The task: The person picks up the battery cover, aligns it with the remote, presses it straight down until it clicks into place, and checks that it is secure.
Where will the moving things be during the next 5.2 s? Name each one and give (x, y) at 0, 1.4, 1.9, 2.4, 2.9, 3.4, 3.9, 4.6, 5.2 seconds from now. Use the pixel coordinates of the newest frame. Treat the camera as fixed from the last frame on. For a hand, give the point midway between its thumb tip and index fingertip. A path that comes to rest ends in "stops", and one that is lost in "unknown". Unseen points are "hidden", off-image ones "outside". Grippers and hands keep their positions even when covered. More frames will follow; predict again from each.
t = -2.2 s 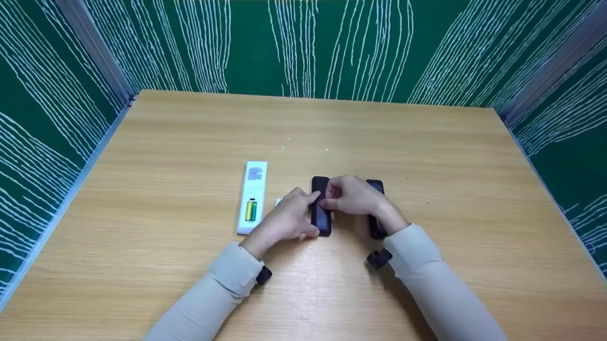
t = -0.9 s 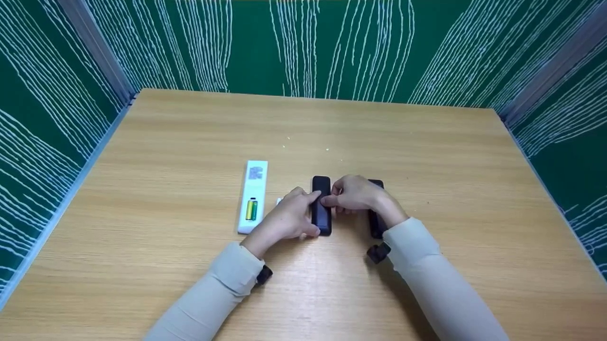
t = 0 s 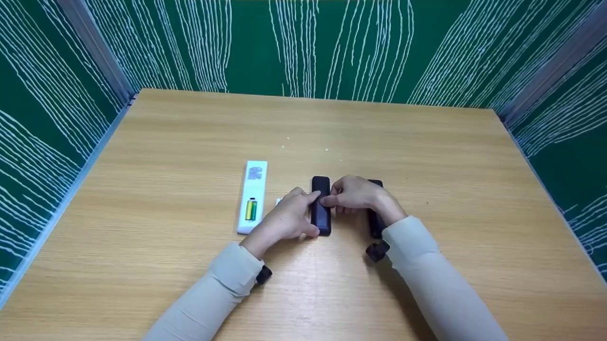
right hand: (340, 203) (340, 203) (341, 203) (343, 203) (343, 205) (343, 205) (343, 208) (344, 215) (343, 216)

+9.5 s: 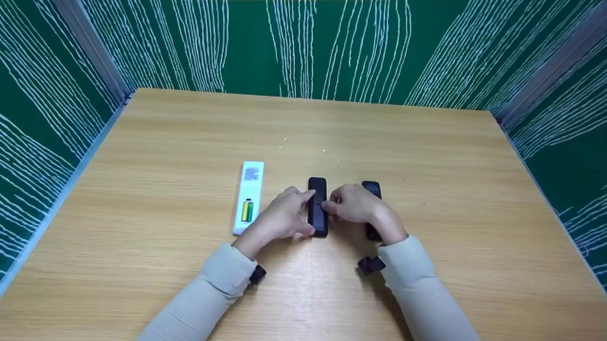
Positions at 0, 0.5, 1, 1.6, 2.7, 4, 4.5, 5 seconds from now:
left hand: (326, 208) (319, 193) (305, 172) (295, 157) (258, 173) (255, 191) (255, 198) (256, 204)
right hand: (340, 209) (339, 198) (334, 189) (331, 174) (315, 173) (288, 182) (287, 185) (287, 189)

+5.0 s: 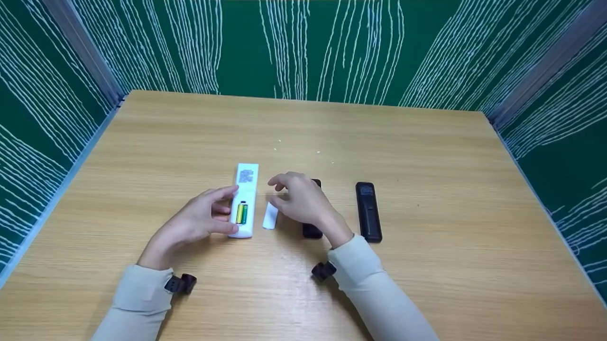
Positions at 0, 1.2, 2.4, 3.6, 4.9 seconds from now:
white battery cover: (270, 215) (270, 216) (268, 218) (263, 209) (243, 201)
right hand: (281, 190) (285, 198) (283, 208) (276, 194) (259, 188)

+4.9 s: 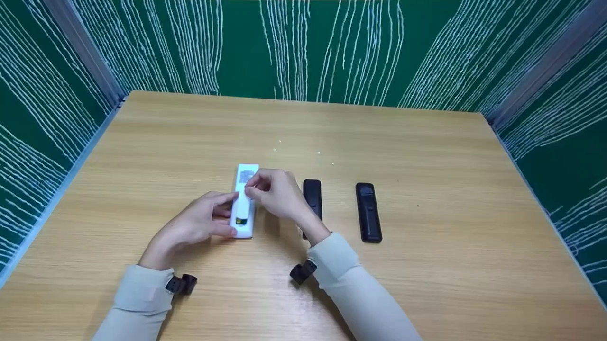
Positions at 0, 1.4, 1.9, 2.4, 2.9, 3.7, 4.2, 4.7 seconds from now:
white battery cover: (244, 202) (242, 209) (242, 211) stops

